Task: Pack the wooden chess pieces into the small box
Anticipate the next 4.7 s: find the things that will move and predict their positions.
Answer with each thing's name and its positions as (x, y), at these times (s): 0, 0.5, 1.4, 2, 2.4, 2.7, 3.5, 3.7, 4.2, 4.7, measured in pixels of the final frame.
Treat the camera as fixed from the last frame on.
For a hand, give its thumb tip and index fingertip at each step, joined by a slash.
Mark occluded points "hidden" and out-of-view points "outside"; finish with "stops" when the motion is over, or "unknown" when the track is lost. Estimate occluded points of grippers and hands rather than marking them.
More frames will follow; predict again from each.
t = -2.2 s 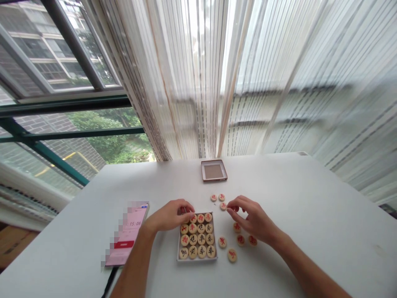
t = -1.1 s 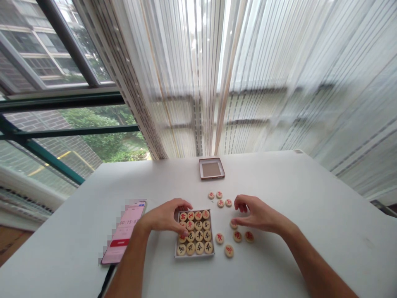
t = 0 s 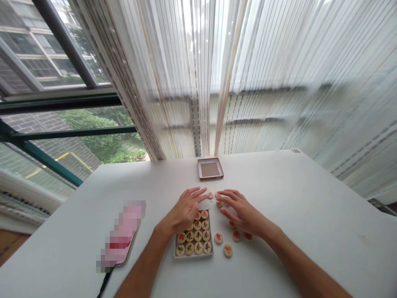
round wooden piece, red character: (210, 195) (203, 196) (194, 196) (213, 208) (215, 209) (219, 203) stops
left hand: (200, 203)/(210, 195) (200, 201)/(208, 198) (197, 198)/(196, 194) (214, 214)/(212, 205) (214, 218)/(213, 206) (183, 236)/(184, 207) (191, 227)/(190, 209) (192, 226)/(190, 209) (196, 215)/(192, 207) (200, 202)/(199, 200)
right hand: (223, 210)/(214, 199) (223, 209)/(217, 201) (223, 207)/(217, 203) (220, 212)/(216, 207) (218, 212)/(216, 206) (222, 205)/(219, 201) stops

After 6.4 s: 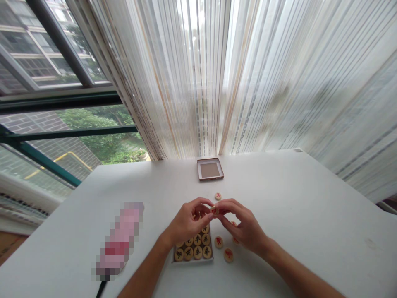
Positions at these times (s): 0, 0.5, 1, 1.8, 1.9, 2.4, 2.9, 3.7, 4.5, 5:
left hand: (216, 216)/(215, 207) (215, 217)/(214, 208) (213, 215)/(215, 206) (214, 215)/(213, 208) (215, 216)/(214, 208) (214, 215)/(214, 207) (215, 214)/(216, 208) (215, 215)/(215, 207) (213, 214)/(214, 206) (193, 212)/(193, 215)
right hand: (221, 216)/(214, 210) (220, 217)/(216, 211) (220, 217)/(216, 210) (219, 217)/(216, 208) (219, 218)/(216, 208) (219, 215)/(215, 208) (219, 216)/(217, 211) (219, 216)/(216, 207) (218, 215)/(216, 207) (221, 209)/(220, 201)

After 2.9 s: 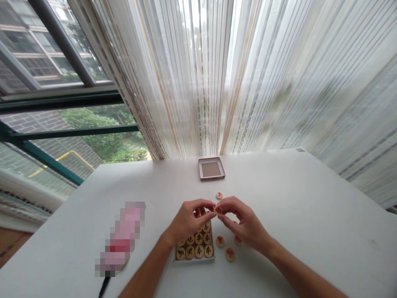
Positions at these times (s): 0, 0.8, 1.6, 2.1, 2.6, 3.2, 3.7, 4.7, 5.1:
round wooden piece, red character: (217, 209) (216, 210) (217, 211) (219, 209) (211, 221) (192, 237) (190, 239) (197, 228) (197, 228)
left hand: (216, 214)/(218, 208) (216, 215)/(216, 207) (215, 213)/(216, 206) (195, 211)/(195, 215) (194, 228)/(194, 214) (193, 231)/(194, 215) (192, 228)/(194, 214) (198, 209)/(198, 213) (210, 239)/(210, 209)
right hand: (221, 216)/(218, 211) (220, 216)/(217, 206) (220, 215)/(217, 206) (223, 209)/(221, 201) (216, 221)/(214, 215) (201, 227)/(201, 231) (202, 233)/(201, 237) (238, 190)/(237, 192) (239, 189)/(237, 191)

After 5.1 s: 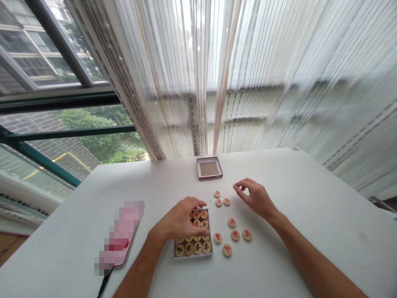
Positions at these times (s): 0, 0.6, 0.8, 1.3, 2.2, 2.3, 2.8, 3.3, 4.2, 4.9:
small box of chess pieces: (193, 233) (193, 233) (193, 232) (190, 223) (198, 211) stops
round wooden piece, red character: (232, 223) (232, 223) (232, 223) (232, 223) (232, 223) (232, 223) (232, 223) (233, 220) (231, 211) (217, 211)
left hand: (208, 235)/(208, 206) (185, 207)/(184, 211) (187, 205)/(183, 213) (186, 201)/(184, 206) (189, 210)/(189, 194) (189, 209)/(189, 194) (188, 204)/(188, 194) (203, 207)/(208, 198) (195, 196)/(202, 190) (218, 213)/(217, 208)
right hand: (237, 187)/(235, 189) (211, 263)/(210, 253) (206, 262)/(212, 260) (203, 240)/(206, 244) (233, 200)/(234, 203) (234, 206)/(239, 210) (236, 213)/(246, 218) (233, 218)/(240, 219) (233, 215)/(231, 211) (220, 218)/(217, 211)

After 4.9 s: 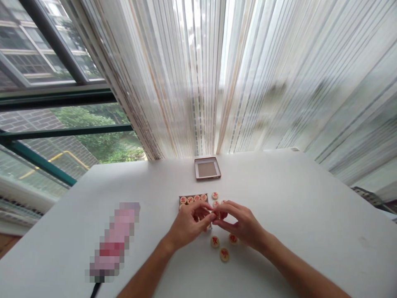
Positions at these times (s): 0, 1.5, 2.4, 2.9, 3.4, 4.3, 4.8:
round wooden piece, red character: (214, 214) (218, 201) (209, 208) (193, 193) (196, 199) hidden hidden
left hand: (215, 216)/(214, 210) (187, 198)/(190, 192) (208, 210)/(207, 205) (194, 198)/(192, 191) (195, 196)/(194, 195) (207, 209)/(209, 205) (205, 205)/(205, 204)
right hand: (217, 221)/(213, 214) (223, 201)/(219, 195) (216, 216)/(210, 207) (221, 205)/(217, 204) (223, 202)/(220, 201) stops

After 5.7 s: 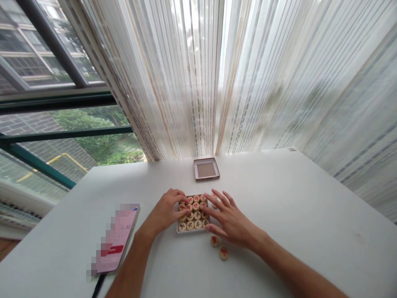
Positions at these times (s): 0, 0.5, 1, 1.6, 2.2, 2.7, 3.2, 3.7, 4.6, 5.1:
round wooden piece, red character: (232, 237) (232, 237) (232, 237) (232, 237) (232, 237) (222, 211) (217, 211) (211, 211) (195, 199) (194, 201)
left hand: (190, 211)/(189, 206) (185, 215)/(186, 202) (202, 210)/(202, 211) (179, 196)/(170, 208) (181, 198)/(172, 209) (194, 202)/(186, 215) (213, 219)/(206, 216) (212, 218)/(210, 210) (196, 200)/(197, 195) (197, 207)/(197, 199)
right hand: (208, 228)/(200, 208) (212, 224)/(203, 206) (232, 218)/(234, 222) (214, 244)/(219, 236) (236, 243)/(229, 231) (226, 219)/(220, 214) (214, 223)/(209, 217) (217, 218)/(209, 207) (219, 218)/(212, 215) (218, 217)/(212, 217)

